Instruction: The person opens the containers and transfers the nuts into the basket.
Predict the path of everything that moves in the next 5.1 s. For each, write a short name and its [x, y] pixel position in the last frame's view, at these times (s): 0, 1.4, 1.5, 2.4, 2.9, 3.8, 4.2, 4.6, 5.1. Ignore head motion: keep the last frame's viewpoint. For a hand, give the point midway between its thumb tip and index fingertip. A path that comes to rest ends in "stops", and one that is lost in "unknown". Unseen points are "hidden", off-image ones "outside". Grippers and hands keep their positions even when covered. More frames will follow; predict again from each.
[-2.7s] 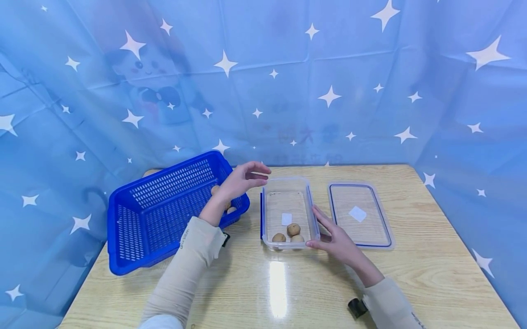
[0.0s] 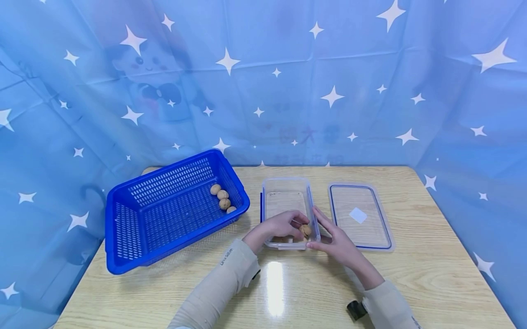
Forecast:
brown walnut: [306, 230] [307, 231] [307, 231] [307, 228] [304, 221] [296, 202] [294, 196] [289, 189] [280, 179]
left hand: [314, 230] [315, 231] [315, 232] [315, 228] [314, 222] [303, 202] [301, 195] [296, 188] [287, 178]

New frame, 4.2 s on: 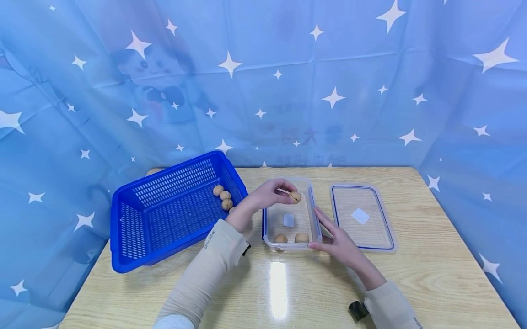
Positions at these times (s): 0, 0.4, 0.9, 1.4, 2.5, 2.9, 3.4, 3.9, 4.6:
brown walnut: [295, 196] [290, 189] [282, 179] [267, 163] [236, 154] [227, 157] [221, 159] [217, 164] [215, 169]
left hand: [302, 196] [297, 188] [288, 178] [273, 163] [241, 153] [233, 155] [226, 158] [223, 162] [221, 168]

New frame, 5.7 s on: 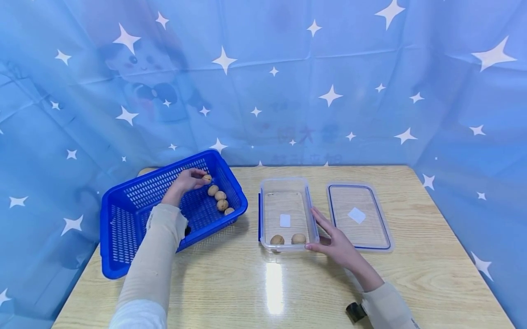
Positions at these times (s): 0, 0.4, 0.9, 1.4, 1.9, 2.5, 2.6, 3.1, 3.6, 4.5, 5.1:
left hand: [213, 178] [211, 181] [212, 176] [210, 168] [211, 160] [210, 142] [209, 137] [215, 126] [244, 138] [288, 181] [305, 206]

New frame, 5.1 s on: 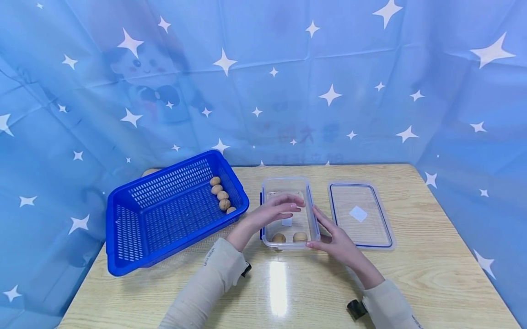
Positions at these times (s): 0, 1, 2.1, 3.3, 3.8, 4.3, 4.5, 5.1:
pale walnut: [300, 238] [300, 238] [300, 238] [301, 238] [302, 239] [302, 239] [303, 237] [302, 222]
left hand: [306, 204] [312, 226] [313, 235] [313, 240] [313, 241] [310, 241] [311, 239] [310, 220]

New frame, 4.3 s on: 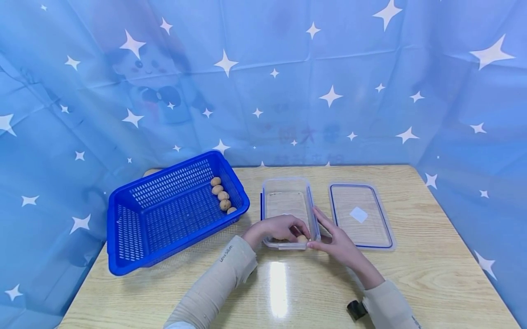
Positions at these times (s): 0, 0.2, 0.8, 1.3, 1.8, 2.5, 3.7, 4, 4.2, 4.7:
pale walnut: [302, 239] [303, 238] [302, 222] [286, 192] [251, 160] [212, 159] [206, 188] [207, 188] [200, 188] [200, 188]
left hand: [310, 242] [311, 240] [310, 220] [294, 189] [258, 158] [217, 158] [212, 187] [209, 184] [208, 180] [218, 164]

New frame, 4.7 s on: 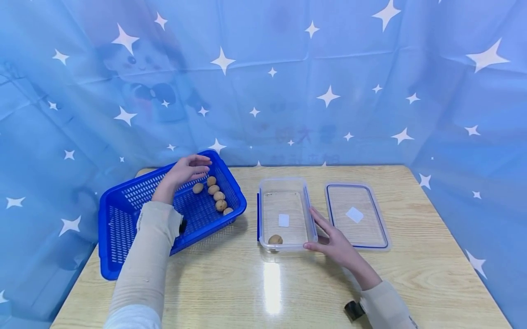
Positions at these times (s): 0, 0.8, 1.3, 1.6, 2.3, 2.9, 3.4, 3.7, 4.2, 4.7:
brown walnut: [275, 240] [275, 240] [275, 240] [275, 240] [284, 238] [292, 236] [292, 226] [288, 210] [247, 157] [203, 159]
left hand: [214, 163] [250, 156] [277, 187] [294, 209] [299, 241] [304, 240] [305, 229] [301, 211] [260, 158] [211, 158]

